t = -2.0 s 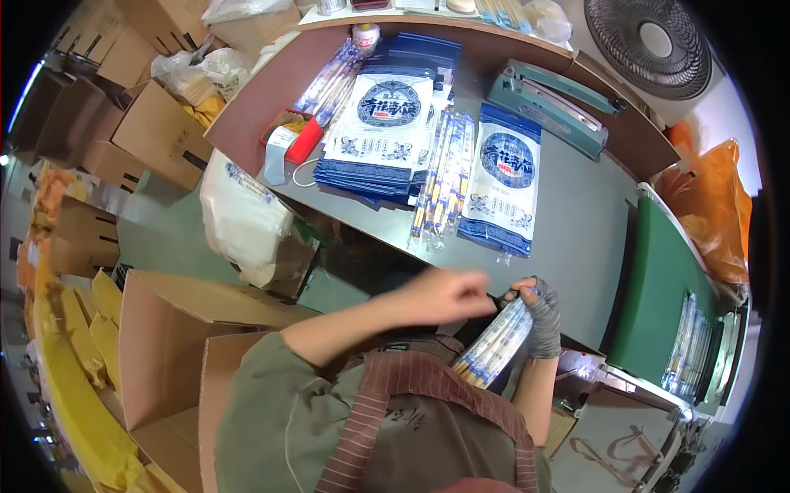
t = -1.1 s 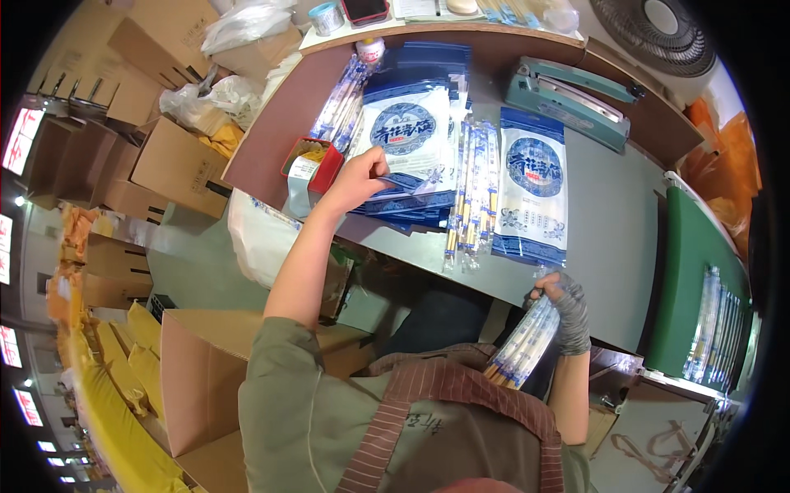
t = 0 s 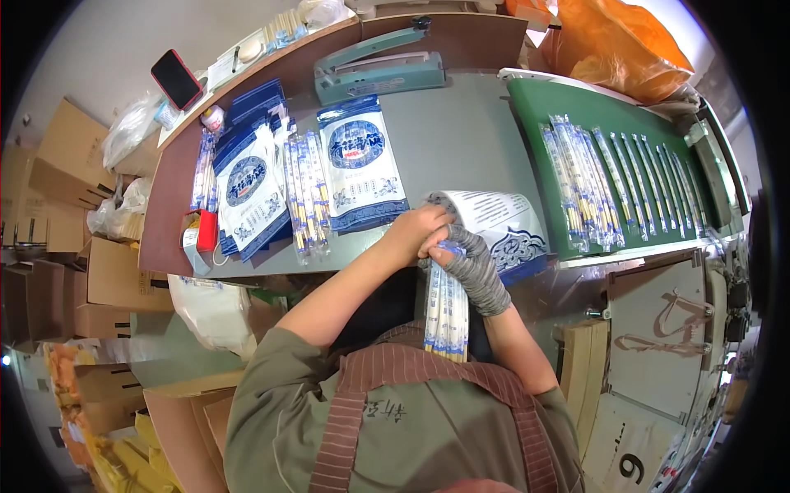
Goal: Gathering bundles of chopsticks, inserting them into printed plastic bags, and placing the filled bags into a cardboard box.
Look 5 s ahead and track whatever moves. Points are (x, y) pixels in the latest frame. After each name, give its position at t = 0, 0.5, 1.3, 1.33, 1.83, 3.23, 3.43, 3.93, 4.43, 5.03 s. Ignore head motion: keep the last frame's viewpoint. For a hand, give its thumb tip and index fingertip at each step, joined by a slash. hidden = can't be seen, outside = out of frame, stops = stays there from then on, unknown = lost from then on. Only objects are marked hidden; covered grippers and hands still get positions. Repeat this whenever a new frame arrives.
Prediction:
bundle of wrapped chopsticks: (447, 304) (436, 310) (437, 297) (436, 298) (427, 303) hidden hidden hidden hidden hidden
blue and white printed bag: (496, 228) (445, 171) (385, 169) (379, 169) (415, 218) (364, 150) (376, 166) (369, 140) (389, 148) (394, 146)
bundle of wrapped chopsticks: (583, 182) (583, 182) (583, 182) (583, 182) (583, 182) (583, 182) (583, 182) (583, 182) (583, 182) (511, 160)
left hand: (441, 243)/(454, 228) (410, 186)/(404, 179) (422, 238)/(425, 229) (421, 235)/(423, 227) (417, 279)/(422, 266) (358, 225)/(360, 204) (350, 173)/(351, 166) (319, 54)/(317, 54) (359, 205)/(364, 199) (504, 188)/(486, 144)
right hand: (432, 253)/(428, 252) (420, 260)/(415, 258) (430, 241)/(430, 238) (429, 242)/(433, 232) (435, 292)/(459, 283) (431, 226)/(429, 201) (399, 198)/(417, 146) (381, 44)/(389, 37) (500, 269)/(504, 264) (477, 249)/(483, 228)

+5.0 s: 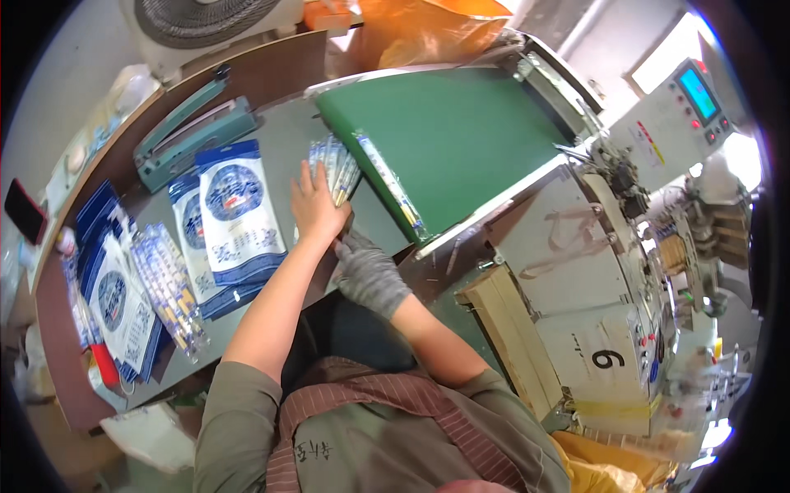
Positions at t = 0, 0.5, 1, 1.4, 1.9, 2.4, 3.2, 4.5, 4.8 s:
bundle of wrapped chopsticks: (331, 179) (275, 199) (298, 202) (291, 201) (279, 198) (272, 209) (266, 226) (282, 365) (272, 370)
single chopstick wrapper: hidden hidden hidden hidden hidden (552, 114) (473, 45) hidden hidden
left hand: (344, 199)/(313, 164) (292, 186)/(261, 170) (300, 217)/(288, 176) (294, 209)/(273, 157) (275, 216)/(260, 162) (278, 206)/(248, 163) (278, 205)/(248, 168) (238, 365)/(221, 344) (144, 344)/(136, 343)
right hand: (340, 269)/(338, 247) (298, 193)/(297, 176) (570, 153)/(568, 152) (567, 159)/(567, 157) (571, 152)/(568, 149) (571, 122)/(573, 119) (455, 60)/(460, 64) (259, 309)/(259, 309) (246, 313)/(247, 314)

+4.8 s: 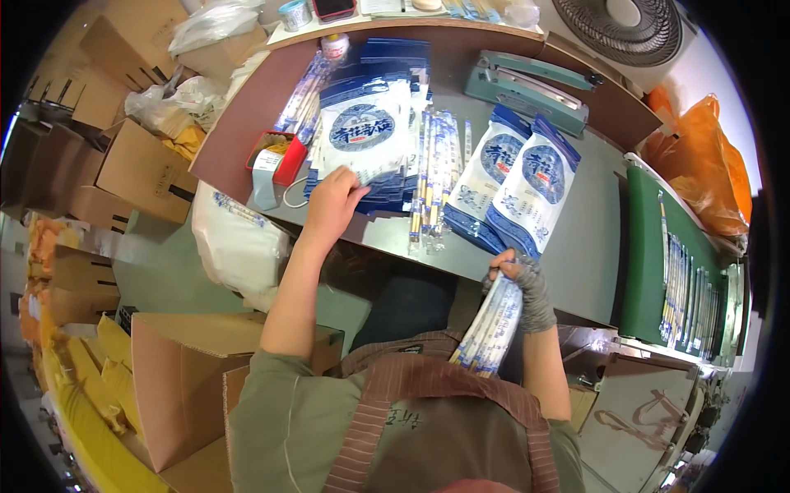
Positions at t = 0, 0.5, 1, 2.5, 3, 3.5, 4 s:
bundle of wrapped chopsticks: (491, 323) (514, 340) (536, 344) (492, 337) (484, 377) hidden hidden
blue and white printed bag: (365, 136) (416, 121) (575, 239) (515, 198) (514, 295) (630, 217) (592, 203)
left hand: (362, 190)/(357, 183) (458, 172)/(457, 166) (536, 290)/(535, 285) (511, 299)/(521, 289) (507, 374)/(518, 367) (640, 198)/(654, 189) (613, 182)/(592, 154)
right hand: (506, 266)/(496, 264) (542, 289)/(533, 285) (564, 296)/(552, 290) (477, 318)/(489, 297) (487, 369)/(490, 355) (665, 219)/(663, 211) (643, 154)/(641, 172)

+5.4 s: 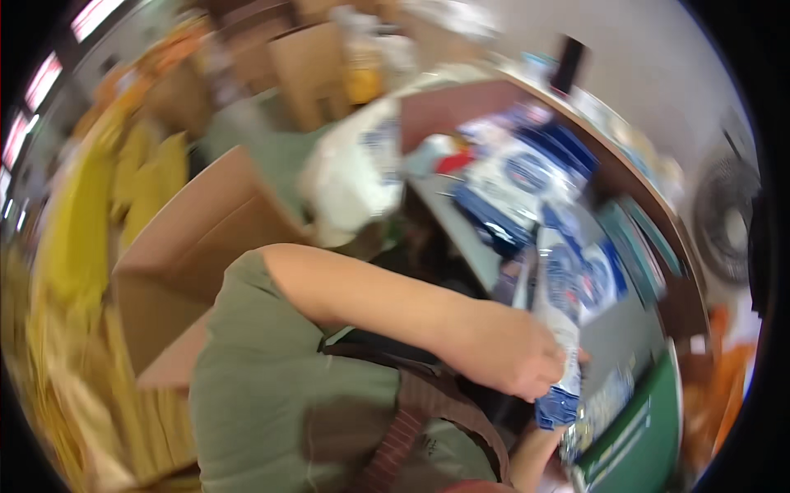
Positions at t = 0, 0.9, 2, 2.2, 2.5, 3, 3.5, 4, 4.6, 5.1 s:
blue and white printed bag: (558, 302) (251, 313) hidden hidden hidden hidden hidden hidden hidden hidden
blue and white printed bag: (555, 314) (254, 310) hidden hidden hidden hidden hidden hidden hidden hidden
bundle of wrapped chopsticks: (602, 407) (602, 407) (602, 407) (604, 395) (591, 366) (640, 335) (608, 352) (524, 353) (530, 373) (544, 403)
blue and white printed bag: (518, 179) (518, 179) (518, 179) (518, 179) (518, 179) (518, 179) (518, 179) (509, 171) (509, 172) (586, 291)
left hand: (514, 387)/(526, 374) (248, 307)/(256, 310) (584, 384)/(597, 342) (600, 399)/(621, 356) (584, 362)/(603, 314) (625, 362)/(628, 309) (561, 398)/(574, 389) (472, 208)/(484, 199) (484, 191)/(480, 193) (566, 321)/(572, 321)
right hand: (551, 356)/(542, 338) (272, 268)/(262, 257) (552, 434)/(573, 441) (558, 418)/(583, 422) (554, 397)/(579, 387) (621, 341)/(624, 332) (617, 352)/(653, 345) (543, 337)/(538, 331) (549, 356)/(543, 350) (555, 382)/(552, 376)

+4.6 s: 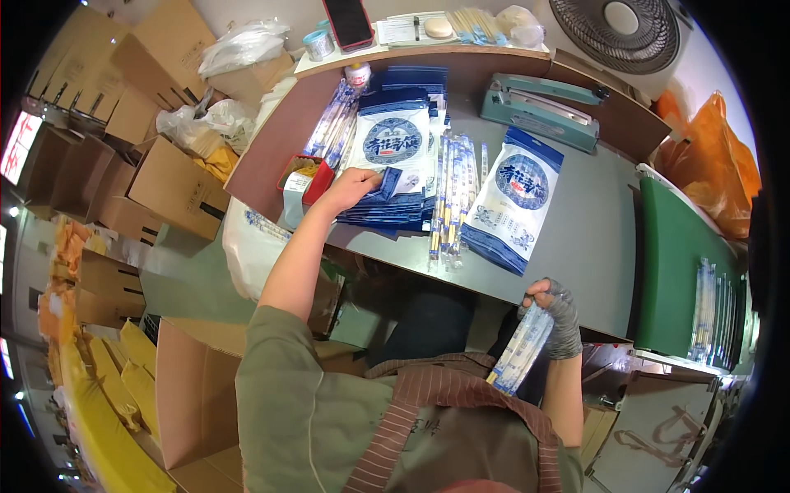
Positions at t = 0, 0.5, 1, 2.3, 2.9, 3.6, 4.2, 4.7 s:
blue and white printed bag: (513, 200) (513, 200) (513, 200) (513, 200) (513, 200) (513, 200) (513, 200) (582, 285)
bundle of wrapped chopsticks: (522, 348) (550, 361) (564, 346) (575, 265) (569, 261) hidden hidden hidden
blue and white printed bag: (390, 145) (539, 201) (607, 285) (593, 193) (600, 201) (604, 192) (528, 192) (588, 277)
left hand: (379, 183)/(378, 187) (539, 245)/(544, 241) (544, 295)/(558, 288) (579, 261)/(584, 246) (559, 234)/(560, 223) (614, 107)/(616, 108) (482, 239)/(490, 228) (566, 256)/(581, 248)
right hand: (541, 295)/(533, 291) (564, 313)/(558, 307) (557, 293)/(551, 291) (590, 249)/(601, 239) (595, 242)/(603, 228) (677, 156)/(664, 142) (523, 265)/(522, 246) (605, 237)/(560, 228)

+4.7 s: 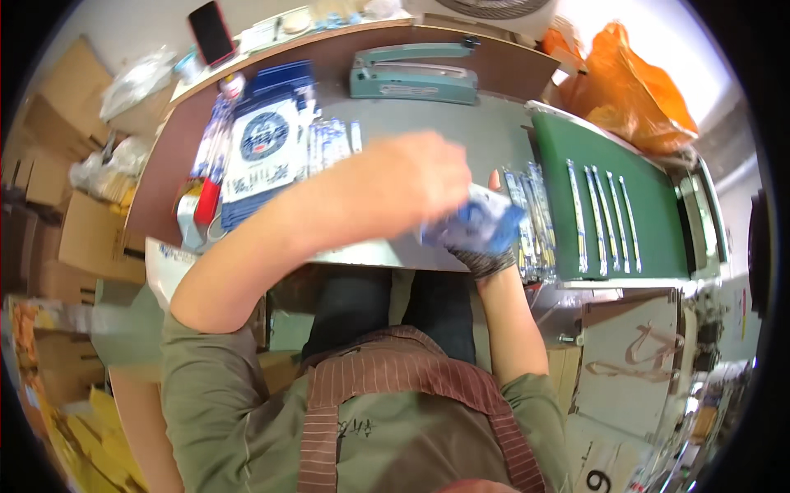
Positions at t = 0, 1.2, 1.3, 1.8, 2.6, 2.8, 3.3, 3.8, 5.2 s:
blue and white printed bag: (469, 229) (259, 418) (265, 423) hidden hidden hidden hidden hidden hidden
blue and white printed bag: (472, 219) (255, 415) (261, 421) hidden hidden hidden hidden hidden hidden
bundle of wrapped chopsticks: (531, 224) (531, 224) (531, 224) (531, 224) (486, 210) (495, 208) (475, 130) (435, 245) (437, 305)
blue and white printed bag: (262, 148) (262, 148) (262, 148) (262, 148) (262, 148) (262, 148) (262, 148) (262, 148) (341, 184)
left hand: (418, 203)/(434, 190) (250, 420)/(252, 413) (259, 426)/(262, 422) (146, 351)/(135, 331) (508, 187)/(479, 159) (512, 186)/(480, 154) (439, 169)/(424, 126) (431, 299)/(437, 280) (399, 201)/(388, 203)
right hand: (483, 176)/(427, 179) (176, 392)/(162, 394) (165, 401)/(155, 406) (384, 229)/(385, 212) (508, 213)/(529, 201) (528, 199)/(530, 202) (432, 149)/(455, 129) (426, 221)/(442, 189) (443, 260)/(439, 256)

